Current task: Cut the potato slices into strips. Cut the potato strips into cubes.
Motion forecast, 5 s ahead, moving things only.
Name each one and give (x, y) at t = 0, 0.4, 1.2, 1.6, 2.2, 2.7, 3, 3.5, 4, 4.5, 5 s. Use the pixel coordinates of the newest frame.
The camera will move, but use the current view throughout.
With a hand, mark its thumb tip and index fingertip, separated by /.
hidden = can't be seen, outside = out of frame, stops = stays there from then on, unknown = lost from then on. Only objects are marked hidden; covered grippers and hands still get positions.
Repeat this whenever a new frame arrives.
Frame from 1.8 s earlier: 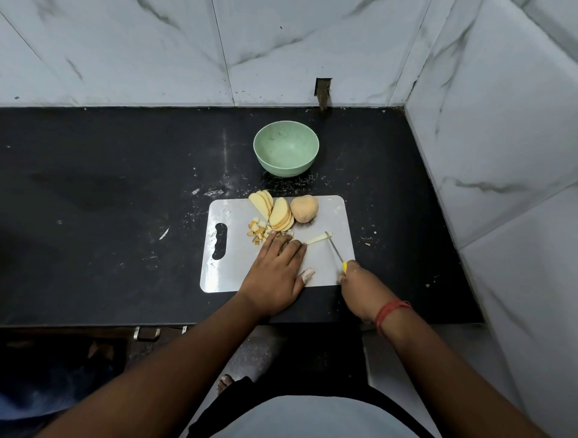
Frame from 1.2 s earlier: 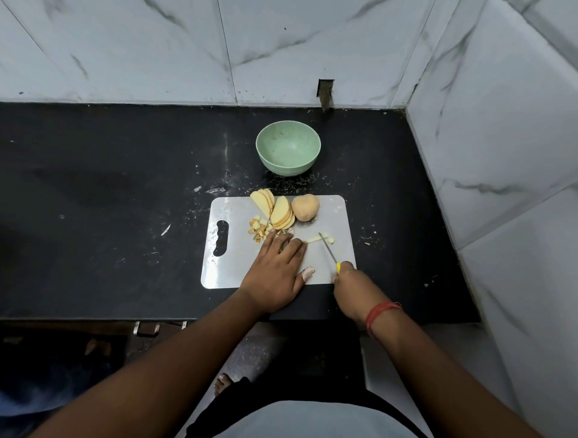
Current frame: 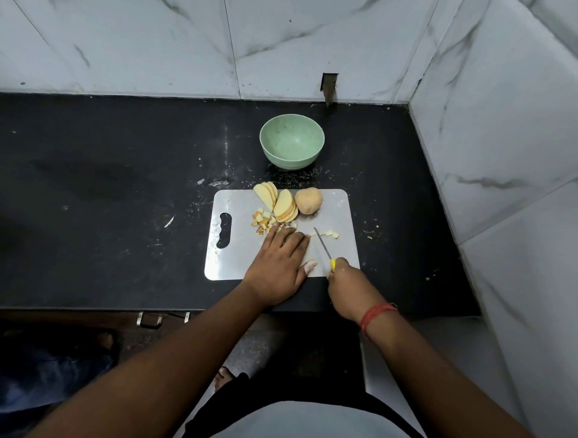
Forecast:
yellow-handled knife: (330, 256) (333, 268) (324, 259) (321, 258) (363, 235) (357, 231) (353, 235) (354, 235) (349, 234) (349, 230) (344, 232)
left hand: (310, 260)/(303, 237) (309, 260)/(302, 237) (305, 258)/(301, 236) (304, 257)/(300, 238) (347, 265)/(347, 238) (307, 246)/(303, 225) (275, 197)/(276, 178) (256, 201)/(256, 198) (263, 206)/(266, 204) (258, 195)/(255, 200) (263, 186)/(259, 197)
right hand: (336, 277)/(335, 274) (338, 289)/(339, 288) (331, 279)/(333, 278) (328, 277)/(328, 276) (356, 249)/(361, 258) (351, 245)/(354, 256) (348, 248)/(351, 259) (348, 247)/(350, 258) (344, 247)/(347, 257) (344, 243)/(348, 253) (339, 244)/(342, 254)

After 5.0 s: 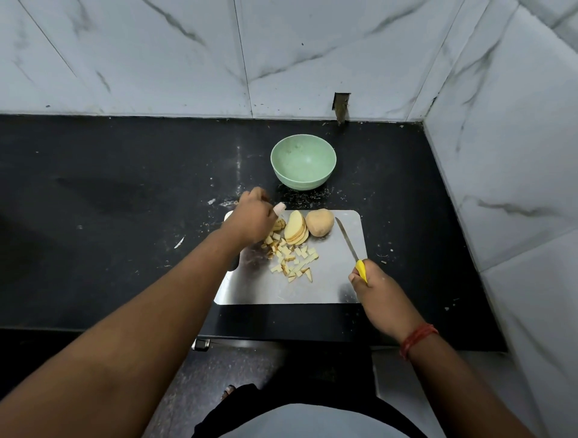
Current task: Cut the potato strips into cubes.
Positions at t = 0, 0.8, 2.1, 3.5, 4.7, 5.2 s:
yellow-handled knife: (357, 258) (377, 251) (353, 271) (359, 289) (352, 275) (350, 274)
potato slice: hidden (342, 239) (340, 257) (341, 253) stops
left hand: (274, 207)/(270, 217) (346, 250)/(340, 268) (341, 286)/(334, 258) (337, 282)/(336, 258) stops
right hand: (352, 271)/(355, 282) (367, 264)/(367, 275) (357, 288)/(359, 285) (353, 327)/(363, 330) (357, 293)/(359, 287) (354, 293)/(355, 286)

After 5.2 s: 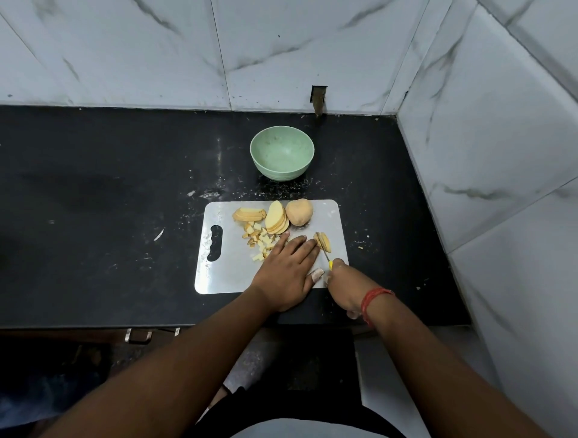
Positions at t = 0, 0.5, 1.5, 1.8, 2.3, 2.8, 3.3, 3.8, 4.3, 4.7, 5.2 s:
yellow-handled knife: (329, 260) (334, 269) (350, 270) (343, 269) (332, 266) (338, 270) (333, 273) (333, 271) (330, 275) (349, 269) (354, 268)
left hand: (318, 268)/(314, 245) (319, 270)/(314, 245) (324, 271)/(316, 242) (321, 269)/(312, 241) (316, 269)/(310, 246) (316, 270)/(308, 244) (315, 268)/(307, 246) (312, 269)/(304, 244) (311, 268)/(302, 245) (313, 271)/(303, 245) (317, 263)/(307, 240)
right hand: (333, 277)/(334, 271) (334, 319)/(347, 322) (350, 285)/(354, 289) (342, 284)/(346, 287) (338, 284)/(339, 282) (338, 286)/(342, 288) (336, 289)/(338, 288) (332, 286)/(337, 288) (334, 291)/(335, 289) (347, 284)/(350, 291) (350, 281)/(355, 289)

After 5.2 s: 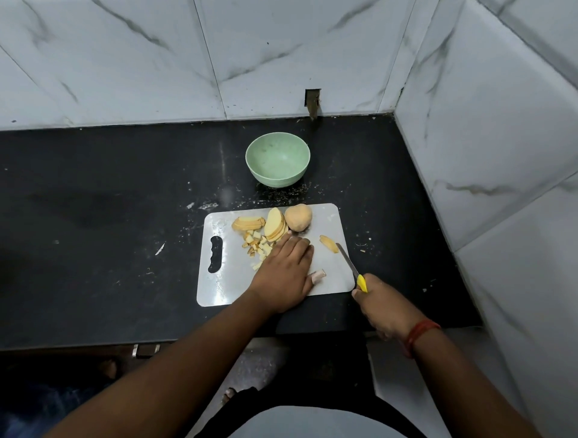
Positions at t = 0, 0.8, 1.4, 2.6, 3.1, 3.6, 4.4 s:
yellow-handled knife: (356, 273) (351, 271) (341, 280) (334, 273) (332, 274) (335, 284) (355, 266)
left hand: (318, 270)/(307, 246) (323, 277)/(316, 248) (318, 275)/(312, 251) (315, 275)/(310, 251) (314, 275)/(308, 251) (313, 275)/(306, 251) (331, 268)/(324, 239)
right hand: (353, 287)/(358, 295) (349, 286)/(356, 292) (343, 296)/(345, 295) (341, 290)/(343, 287) (335, 291)/(339, 290) (337, 299)/(338, 298) (350, 281)/(354, 288)

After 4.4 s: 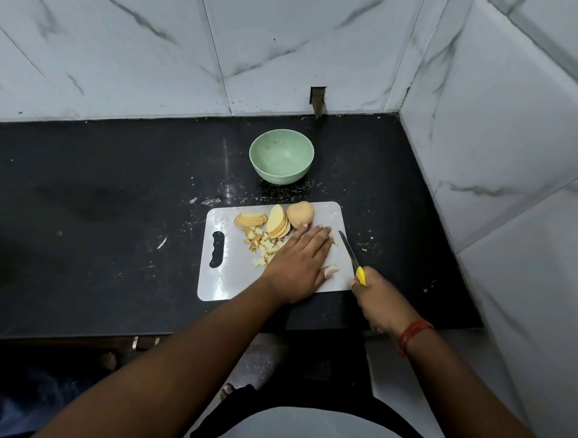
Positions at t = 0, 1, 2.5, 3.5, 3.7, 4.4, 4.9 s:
yellow-handled knife: (357, 265) (344, 264) (338, 268) (334, 263) (335, 267) (343, 279) (357, 275)
left hand: (332, 265)/(326, 237) (324, 267)/(320, 242) (322, 268)/(315, 244) (319, 265)/(309, 242) (319, 265)/(310, 243) (319, 270)/(317, 252) (325, 268)/(317, 243)
right hand: (351, 279)/(355, 286) (349, 284)/(350, 279) (341, 284)/(343, 285) (337, 280)/(339, 279) (340, 283)/(341, 281) (346, 296)/(347, 293) (351, 291)/(356, 298)

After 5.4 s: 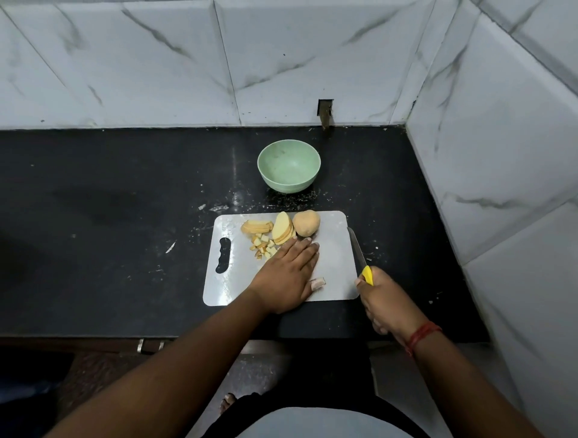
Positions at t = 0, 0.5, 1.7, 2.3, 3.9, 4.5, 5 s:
yellow-handled knife: (364, 264) (351, 258) (336, 270) (333, 282) (353, 288) (340, 266) (343, 273)
potato slice: hidden hidden hidden (256, 215) (331, 261) (332, 254) (331, 252)
left hand: (320, 279)/(315, 252) (257, 229)/(262, 208) (249, 230)/(246, 222) (249, 224)/(246, 215) (327, 301)/(328, 265) (325, 290)/(328, 260) (328, 288)/(327, 259)
right hand: (357, 277)/(362, 287) (344, 271)/(345, 280) (329, 285)/(337, 294) (325, 296)/(333, 306) (349, 300)/(351, 304) (347, 291)/(349, 276) (334, 311)/(346, 312)

